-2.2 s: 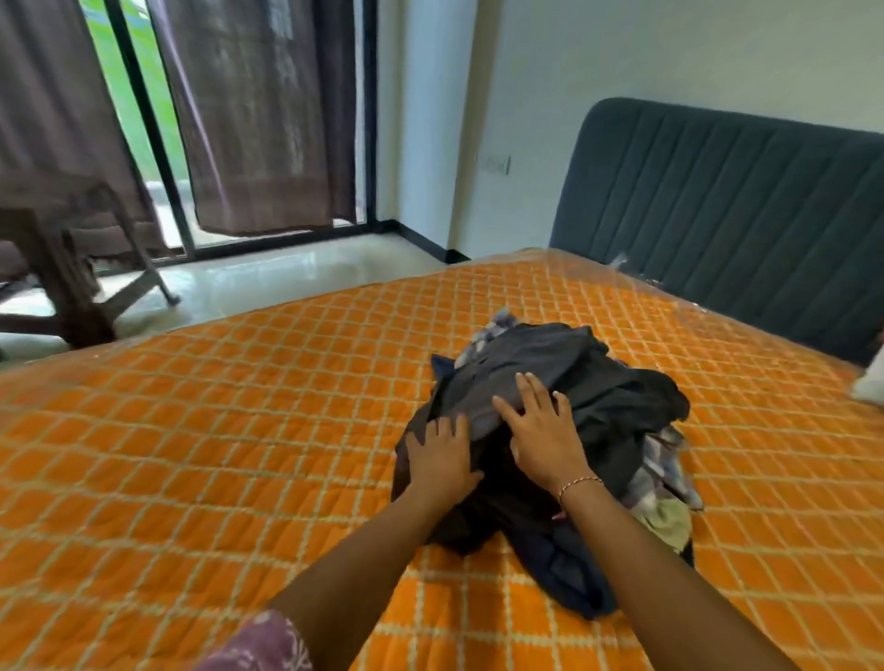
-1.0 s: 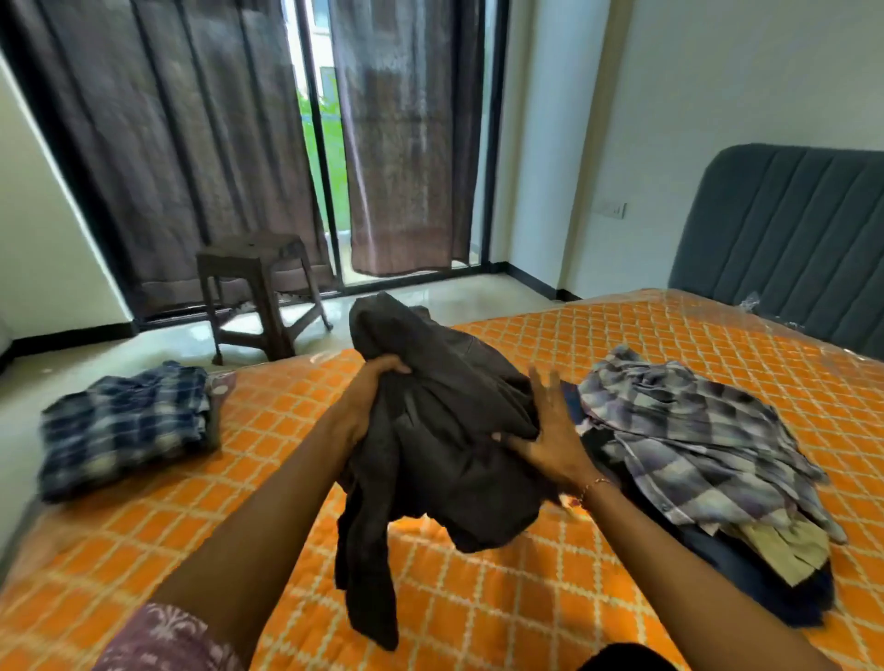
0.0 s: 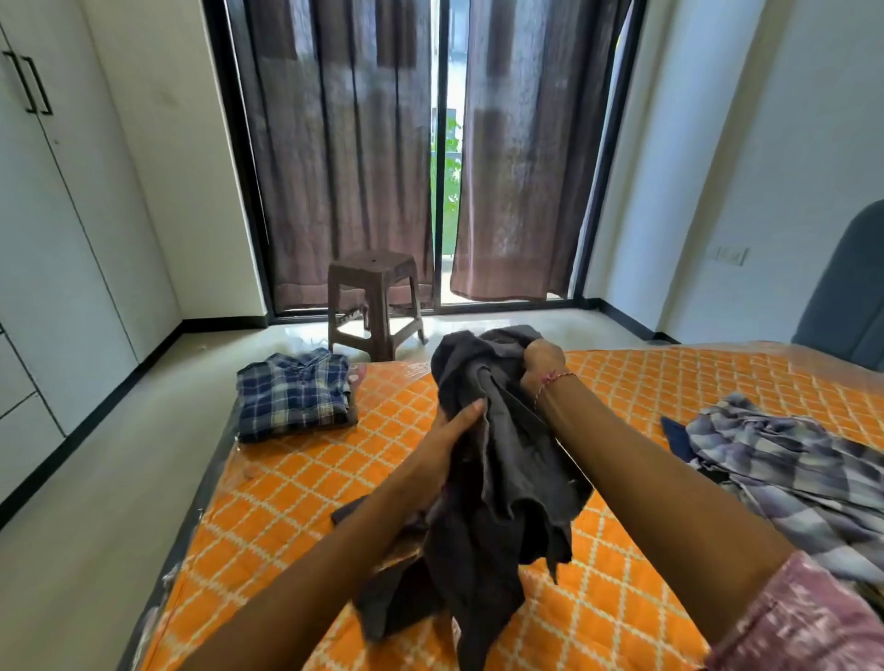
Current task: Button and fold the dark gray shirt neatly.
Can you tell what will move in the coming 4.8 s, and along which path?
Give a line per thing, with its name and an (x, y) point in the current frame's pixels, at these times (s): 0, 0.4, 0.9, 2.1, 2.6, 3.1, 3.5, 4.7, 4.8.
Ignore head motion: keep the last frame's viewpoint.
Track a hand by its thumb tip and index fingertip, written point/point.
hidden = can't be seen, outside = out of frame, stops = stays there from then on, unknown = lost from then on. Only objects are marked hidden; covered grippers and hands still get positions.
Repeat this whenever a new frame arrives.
dark gray button-up shirt: (490, 470) (504, 485) (529, 498) (514, 512) (533, 510) (473, 473) (491, 441) (493, 382) (473, 369)
left hand: (496, 400)/(490, 388) (528, 442)/(516, 403) (429, 432)/(458, 417) (509, 447)/(450, 394) (540, 402)/(538, 392) (475, 284)/(452, 291) (461, 265)/(432, 258) (372, 192)/(392, 186) (364, 165)/(377, 139)
right hand: (531, 353)/(519, 348) (527, 315)/(532, 323) (565, 345)/(572, 355) (520, 375)/(520, 377) (531, 325)/(539, 323) (483, 376)/(523, 322) (520, 353)/(518, 346) (554, 244)/(561, 239) (550, 198)/(544, 206)

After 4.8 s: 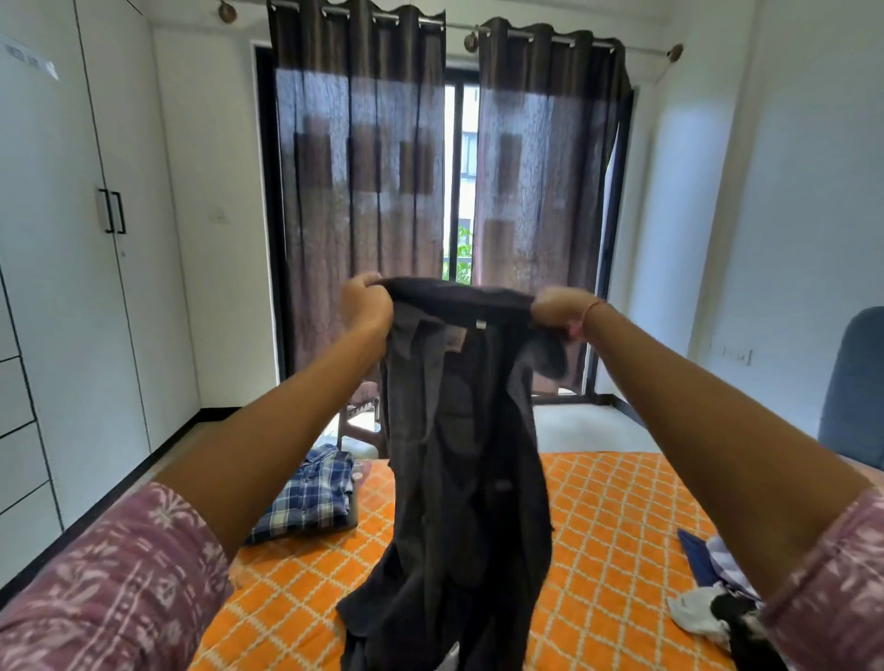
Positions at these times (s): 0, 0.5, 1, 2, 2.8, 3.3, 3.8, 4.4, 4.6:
dark gray button-up shirt: (463, 477) (432, 434) (449, 525) outside outside outside outside stops
left hand: (371, 298)/(384, 276) (373, 236)/(389, 236) (439, 352)/(422, 358) outside outside outside outside (436, 666)/outside (440, 651)/(437, 665)
right hand: (529, 322)/(524, 329) (517, 242)/(504, 238) (499, 360)/(500, 358) outside outside/(462, 667) outside outside outside (470, 659)/outside

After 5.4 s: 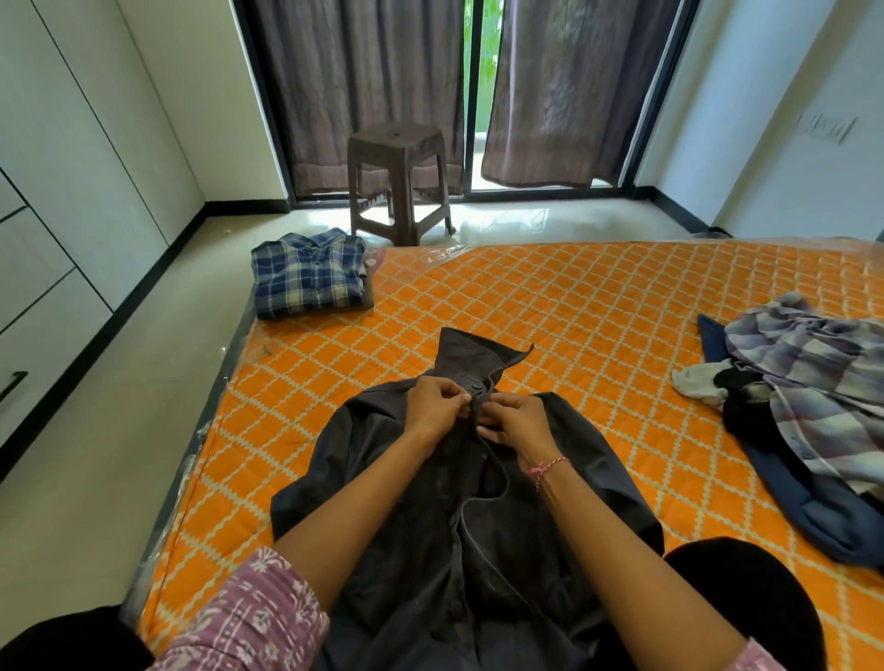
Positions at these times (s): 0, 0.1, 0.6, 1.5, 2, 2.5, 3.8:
left hand: (465, 395)/(467, 403) (464, 393)/(467, 399) (461, 394)/(465, 403) (461, 402)/(460, 400) (455, 443)/(451, 439) (465, 438)/(457, 437) (477, 415)/(481, 424)
right hand: (484, 408)/(475, 406) (481, 405)/(474, 404) (466, 398)/(467, 404) (477, 380)/(475, 381) (464, 440)/(478, 443) (498, 436)/(505, 442) (491, 422)/(486, 422)

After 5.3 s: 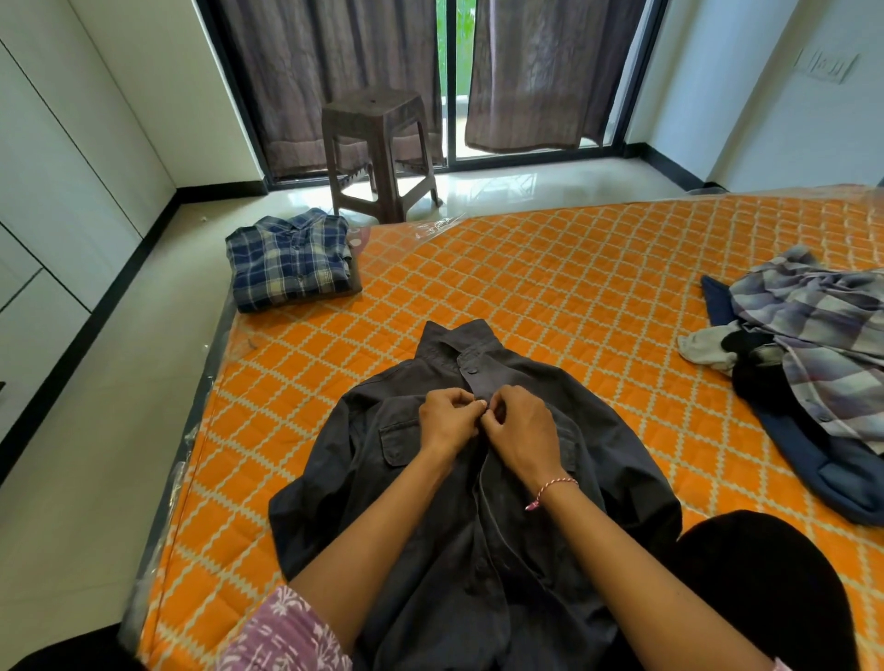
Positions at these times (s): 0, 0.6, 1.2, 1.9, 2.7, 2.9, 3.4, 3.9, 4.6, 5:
left hand: (479, 406)/(483, 410) (476, 409)/(479, 400) (482, 406)/(488, 410) (483, 396)/(489, 401) (478, 453)/(484, 456) (494, 458)/(490, 462) (479, 438)/(474, 446) (485, 441)/(485, 449) (491, 426)/(492, 442) (492, 428)/(491, 440)
right hand: (489, 406)/(494, 413) (487, 408)/(493, 414) (495, 401)/(494, 404) (492, 399)/(490, 399) (483, 419)/(501, 429) (495, 456)/(504, 463) (486, 444)/(492, 453) (497, 446)/(490, 447) stops

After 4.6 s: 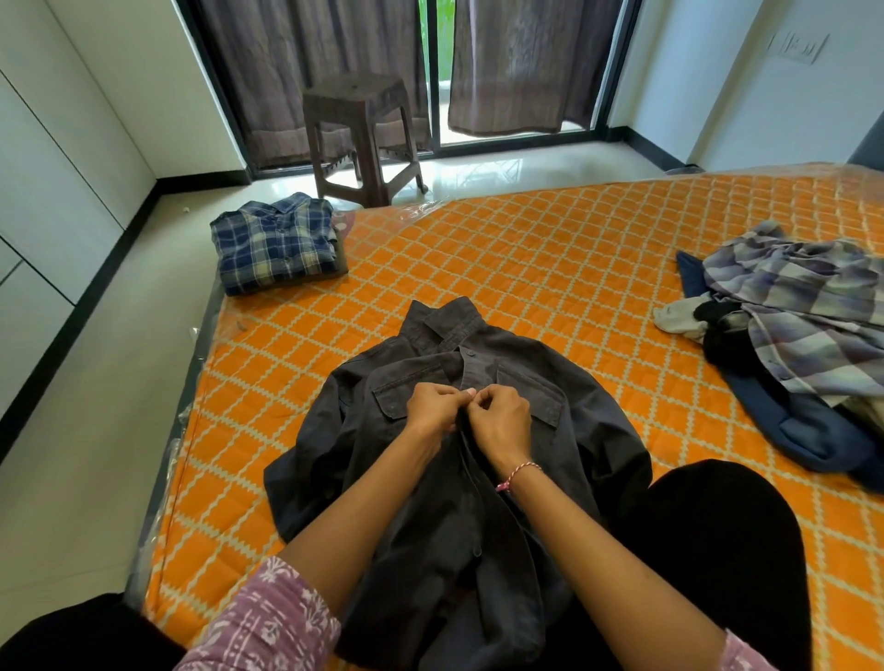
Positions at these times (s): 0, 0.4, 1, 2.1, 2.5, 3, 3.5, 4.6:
dark gray button-up shirt: (460, 463) (462, 465) (461, 465) (461, 462) (459, 466) (460, 471) (458, 475) (457, 482)
left hand: (474, 391)/(475, 405) (475, 393)/(474, 404) (475, 387)/(474, 403) (460, 443)/(461, 445) (456, 428)/(454, 434) (459, 421)/(457, 433) (459, 423)/(465, 429) (464, 425)/(464, 442)
right hand: (475, 398)/(468, 411) (476, 404)/(472, 411) (484, 398)/(481, 402) (472, 458)/(477, 450) (471, 433)/(473, 437) (472, 426)/(475, 443) (472, 431)/(469, 435) (473, 433)/(472, 436)

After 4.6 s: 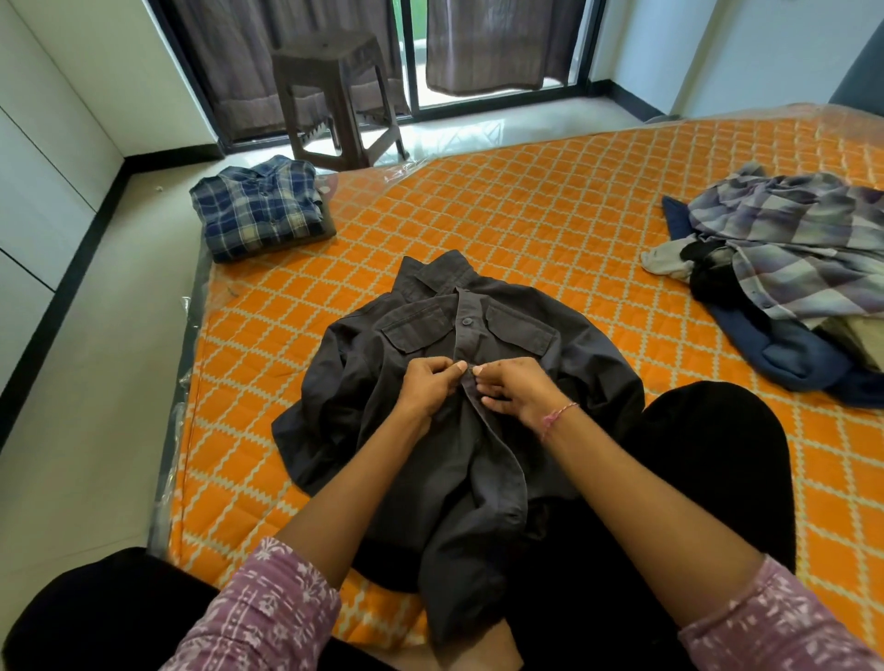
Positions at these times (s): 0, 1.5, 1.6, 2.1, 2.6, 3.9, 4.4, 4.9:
dark gray button-up shirt: (460, 418) (459, 407) (459, 406) (455, 408) (457, 414) (457, 409) (453, 390) (445, 384)
left hand: (463, 365)/(465, 380) (447, 376)/(442, 377) (442, 375)/(440, 380) (439, 383)/(438, 371) (449, 383)/(448, 378) (451, 368)/(449, 365) (448, 325)/(457, 335) (447, 319)/(456, 334)
right hand: (473, 371)/(472, 373) (482, 398)/(487, 394) (489, 390)/(489, 390) (468, 384)/(471, 391) (459, 388)/(457, 390) (462, 368)/(460, 377) (458, 328)/(454, 328) (474, 286)/(474, 286)

